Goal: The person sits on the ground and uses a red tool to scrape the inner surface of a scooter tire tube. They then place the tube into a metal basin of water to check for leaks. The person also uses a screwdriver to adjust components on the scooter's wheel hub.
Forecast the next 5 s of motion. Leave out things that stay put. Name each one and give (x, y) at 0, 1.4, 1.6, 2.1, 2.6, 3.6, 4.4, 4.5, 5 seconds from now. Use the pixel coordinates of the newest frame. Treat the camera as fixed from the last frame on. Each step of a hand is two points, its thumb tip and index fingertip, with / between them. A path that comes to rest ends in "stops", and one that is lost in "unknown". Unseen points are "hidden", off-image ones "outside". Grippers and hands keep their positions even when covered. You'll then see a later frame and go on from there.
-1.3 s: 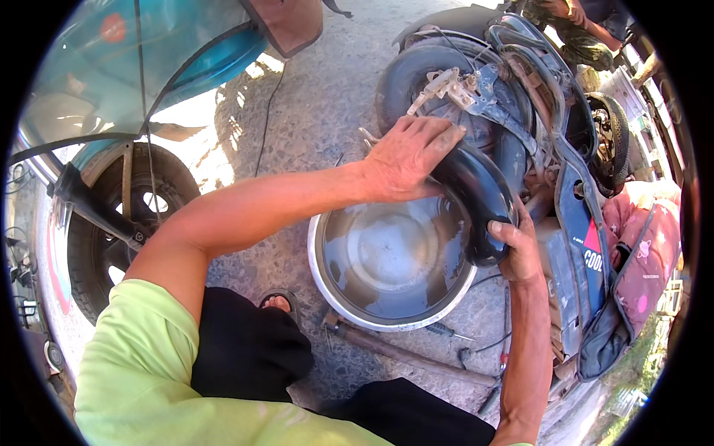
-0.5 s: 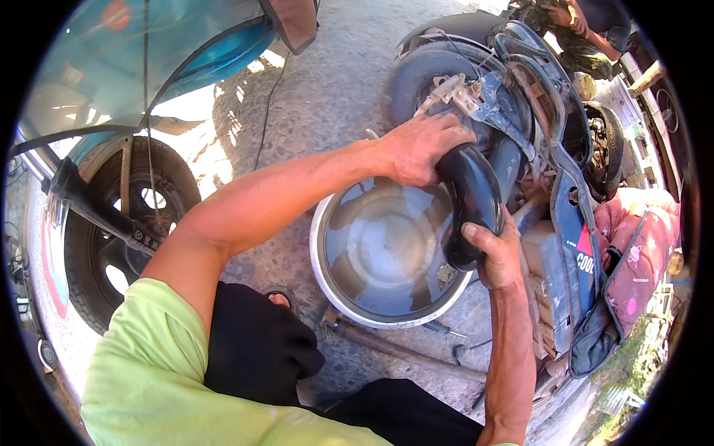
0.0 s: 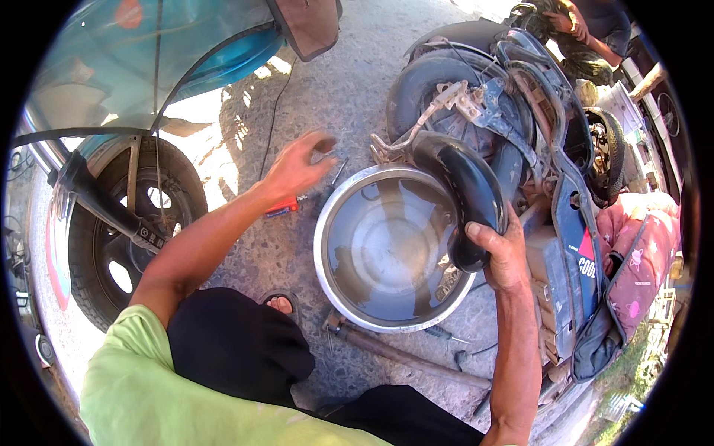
red rotary grinding tool: (283, 207) (414, 197) (418, 199) (423, 198) (426, 204) (424, 211) (420, 204) (424, 212) (425, 206)
left hand: (335, 165)/(333, 138) (436, 224)/(425, 187) (440, 227)/(429, 187) (440, 229)/(429, 182) (437, 233)/(430, 178) (440, 238)/(428, 188) (434, 234)/(426, 182) (436, 241)/(433, 188) (438, 239)/(431, 183)

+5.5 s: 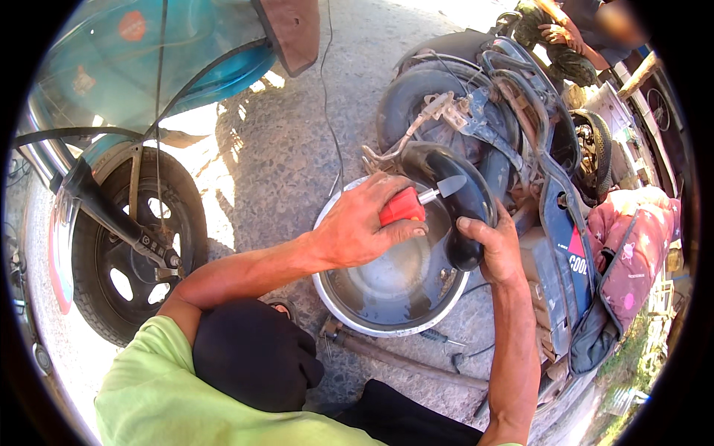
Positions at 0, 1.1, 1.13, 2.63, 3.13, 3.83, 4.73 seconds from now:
red rotary grinding tool: (404, 206) (410, 222) (409, 219) (399, 211) (413, 225) (404, 211) (396, 217)
left hand: (418, 235)/(410, 183) (419, 248)/(413, 194) (418, 247)/(412, 193) (414, 241)/(410, 190) (424, 252)/(418, 203) (420, 240)/(411, 191) (411, 245)/(404, 196)
right hand: (462, 222)/(465, 194) (449, 229)/(465, 194) (448, 230)/(465, 194) (457, 227)/(465, 195) (463, 225)/(466, 196) (461, 227)/(466, 196) (446, 239)/(466, 196)

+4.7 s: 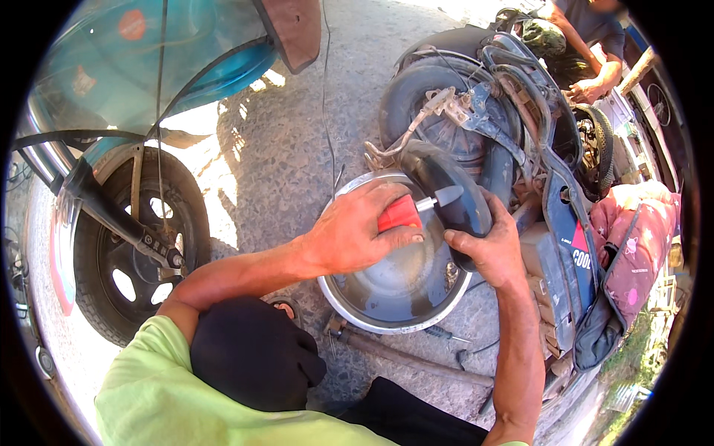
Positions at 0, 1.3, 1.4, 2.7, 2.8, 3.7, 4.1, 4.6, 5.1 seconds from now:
red rotary grinding tool: (400, 213) (384, 215) (381, 218) (392, 218) (393, 217) (406, 223) (404, 220) stops
left hand: (415, 240)/(408, 192) (400, 245)/(393, 196) (397, 246)/(390, 199) (407, 247)/(399, 203) (409, 247)/(401, 201) (419, 253)/(414, 206) (420, 250)/(414, 205) (419, 250)/(412, 203) (412, 245)/(412, 200)
right hand: (451, 235)/(469, 191) (458, 231)/(470, 190) (460, 230)/(471, 190) (456, 236)/(470, 191) (454, 237)/(470, 191) (453, 237)/(468, 191) (454, 238)/(468, 191) (452, 238)/(468, 191) (468, 229)/(471, 190)

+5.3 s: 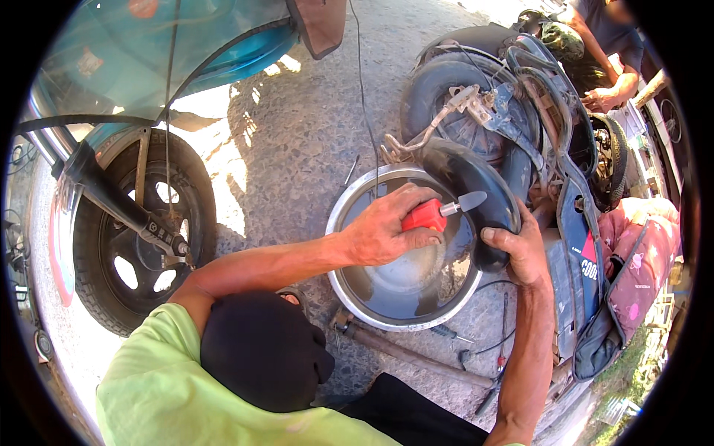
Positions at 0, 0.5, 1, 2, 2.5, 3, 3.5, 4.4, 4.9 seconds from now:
black rubber inner tube: (490, 197) (488, 197) (490, 197) (486, 201) (457, 220) (441, 243) (456, 260) (465, 266) (465, 266)
red rotary grinding tool: (425, 216) (433, 228) (432, 223) (414, 204) (332, 150) (312, 192) (312, 194) (308, 209) (308, 209)
left hand: (435, 246)/(437, 198) (441, 259)/(446, 209) (440, 255)/(443, 205) (425, 226)/(424, 187) (348, 154)/(338, 147) (319, 200)/(307, 184) (319, 205)/(306, 184) (439, 154)/(441, 147) (456, 213)/(459, 202)
right hand: (486, 234)/(490, 193) (486, 234)/(488, 193) (489, 233)/(490, 193) (484, 239)/(490, 192) (460, 263)/(478, 203) (443, 278)/(460, 219) (488, 252)/(498, 228) (501, 278)/(502, 288) (496, 292)/(497, 297)

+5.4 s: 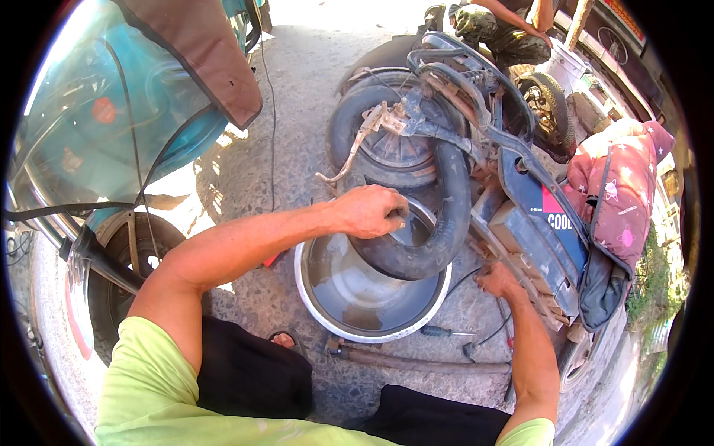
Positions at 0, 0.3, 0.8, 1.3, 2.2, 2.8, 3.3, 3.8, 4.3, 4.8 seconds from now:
left hand: (398, 226)/(400, 216) (398, 225)/(399, 216) (407, 122)/(413, 137) (342, 111)/(343, 120) (317, 96)/(299, 94) (400, 191)/(400, 175) (443, 224)/(425, 209) (453, 169)/(428, 153) (462, 172)/(424, 146) (455, 179)/(427, 153)
right hand: (476, 280)/(482, 283) (475, 279)/(481, 282) (476, 278)/(480, 280) (480, 281)/(484, 284) (481, 282)/(484, 283) (484, 296)/(487, 295) (466, 264)/(466, 269) (469, 198)/(469, 199) (454, 193)/(462, 186) (459, 195)/(466, 187)

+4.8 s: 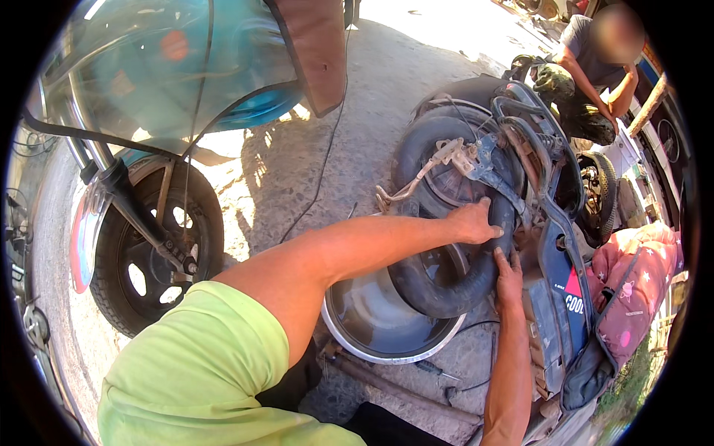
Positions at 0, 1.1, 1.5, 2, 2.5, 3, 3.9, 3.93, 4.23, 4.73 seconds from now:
dark-handled screwdriver: (434, 369) (432, 367) (435, 369) (457, 369) (509, 290) (534, 156) (511, 169) stops
left hand: (500, 234)/(481, 199) (475, 234)/(476, 228) (484, 224)/(484, 217) (459, 147)/(458, 139) (464, 151)/(472, 143) stops
right hand: (497, 249)/(504, 242) (451, 374)/(452, 367) (447, 379)/(453, 373) (470, 392)/(474, 388) (515, 298)/(514, 284) (508, 151)/(510, 146) (499, 156)/(497, 156) stops

